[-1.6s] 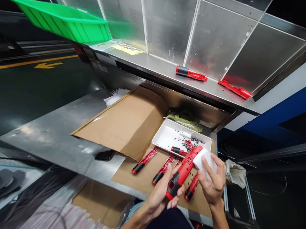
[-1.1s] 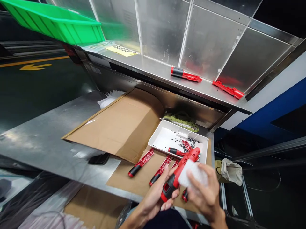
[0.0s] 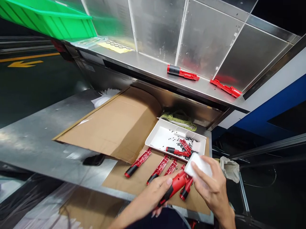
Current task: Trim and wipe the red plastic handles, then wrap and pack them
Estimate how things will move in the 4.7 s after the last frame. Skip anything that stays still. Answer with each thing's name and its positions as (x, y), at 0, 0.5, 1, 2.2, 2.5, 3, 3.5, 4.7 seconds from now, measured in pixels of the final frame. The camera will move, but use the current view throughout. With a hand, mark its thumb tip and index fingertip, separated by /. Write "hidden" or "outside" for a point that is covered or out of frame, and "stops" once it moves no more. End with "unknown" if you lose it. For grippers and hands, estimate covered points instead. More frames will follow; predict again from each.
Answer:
white sponge block: (197, 167) (178, 208) (185, 226) (205, 167) (199, 162) (201, 166) (198, 168) (199, 151)
red and black plastic handle: (175, 184) outside outside (174, 182) (174, 179) (149, 169) stops
red and black plastic handle: (138, 163) (138, 163) (138, 163) (138, 163) (138, 163) (138, 163) (136, 162) (173, 176)
left hand: (174, 177)/(180, 175) (161, 199)/(169, 189) (164, 201)/(172, 199) (166, 176)/(176, 174) (165, 178)/(174, 173) (146, 173)/(144, 164) (136, 167)/(134, 162) (168, 171)/(182, 169)
right hand: (195, 178)/(189, 167) (181, 224)/(172, 212) outside/(173, 225) (200, 173)/(205, 162) (192, 169)/(194, 158) (199, 169)/(202, 159) (196, 172)/(199, 162) (191, 166)/(192, 155)

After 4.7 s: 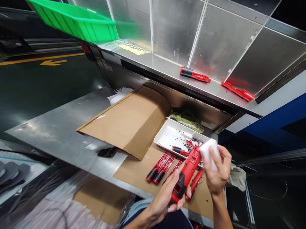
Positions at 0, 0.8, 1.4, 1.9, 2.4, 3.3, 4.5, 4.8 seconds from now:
white sponge block: (210, 153) (208, 156) (197, 173) (204, 166) (206, 158) (197, 209) outside outside
red and black plastic handle: (187, 173) (186, 172) (187, 168) (190, 169) (192, 170) (167, 201) outside outside
left hand: (179, 169)/(191, 170) (182, 169)/(182, 190) (181, 165)/(188, 169) (181, 167)/(185, 161) (185, 169)/(187, 161) (164, 191)/(173, 191) (164, 217)/(169, 228) (163, 215)/(172, 218)
right hand: (200, 167)/(203, 156) (200, 171)/(197, 159) (200, 178)/(196, 167) (199, 178)/(198, 168) (197, 173)/(198, 162) (201, 218)/(193, 201) outside outside

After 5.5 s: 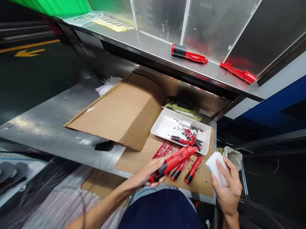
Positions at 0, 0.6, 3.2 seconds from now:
white sponge block: (217, 167) (202, 154) hidden
red and black plastic handle: (173, 162) (181, 174) hidden
left hand: (166, 157)/(173, 155) (175, 170)/(181, 161) unknown
right hand: (213, 172)/(215, 161) (197, 163)/(199, 152) unknown

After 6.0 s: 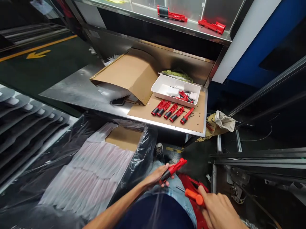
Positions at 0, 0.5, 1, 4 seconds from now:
red and black plastic handle: (157, 107) (157, 107) (157, 107) (161, 156)
red and black plastic handle: (173, 170) (170, 177) (163, 174) (135, 131)
orange air blow gun: (194, 196) (204, 179) hidden (194, 172)
left hand: (172, 164)/(177, 165) (167, 175)/(173, 174) (161, 169)/(163, 179) (157, 147)/(162, 156)
right hand: (209, 199)/(200, 184) (211, 190)/(205, 178) unknown

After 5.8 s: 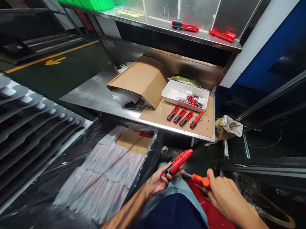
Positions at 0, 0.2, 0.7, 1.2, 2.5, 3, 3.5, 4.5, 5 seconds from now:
red and black plastic handle: hidden (178, 162) (159, 150) (142, 140) stops
red and black plastic handle: (173, 113) (173, 113) (173, 113) (173, 113) (185, 166) (188, 170) hidden hidden (134, 145)
orange air blow gun: (200, 180) (196, 176) (194, 171) (194, 163) (207, 178) (205, 186) (210, 177) hidden hidden
right hand: (213, 182)/(210, 172) (209, 179)/(207, 172) (192, 173)/(192, 174) (191, 165)/(191, 166) (215, 190)/(211, 179) (216, 190)/(213, 181) (218, 185)/(217, 180) unknown

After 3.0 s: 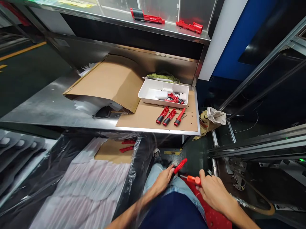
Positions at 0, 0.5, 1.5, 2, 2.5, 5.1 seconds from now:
red and black plastic handle: (178, 168) hidden hidden (116, 156) stops
red and black plastic handle: (163, 115) (163, 115) (163, 115) (163, 115) (153, 136) hidden
orange air blow gun: (193, 180) (197, 170) hidden hidden (198, 169) hidden

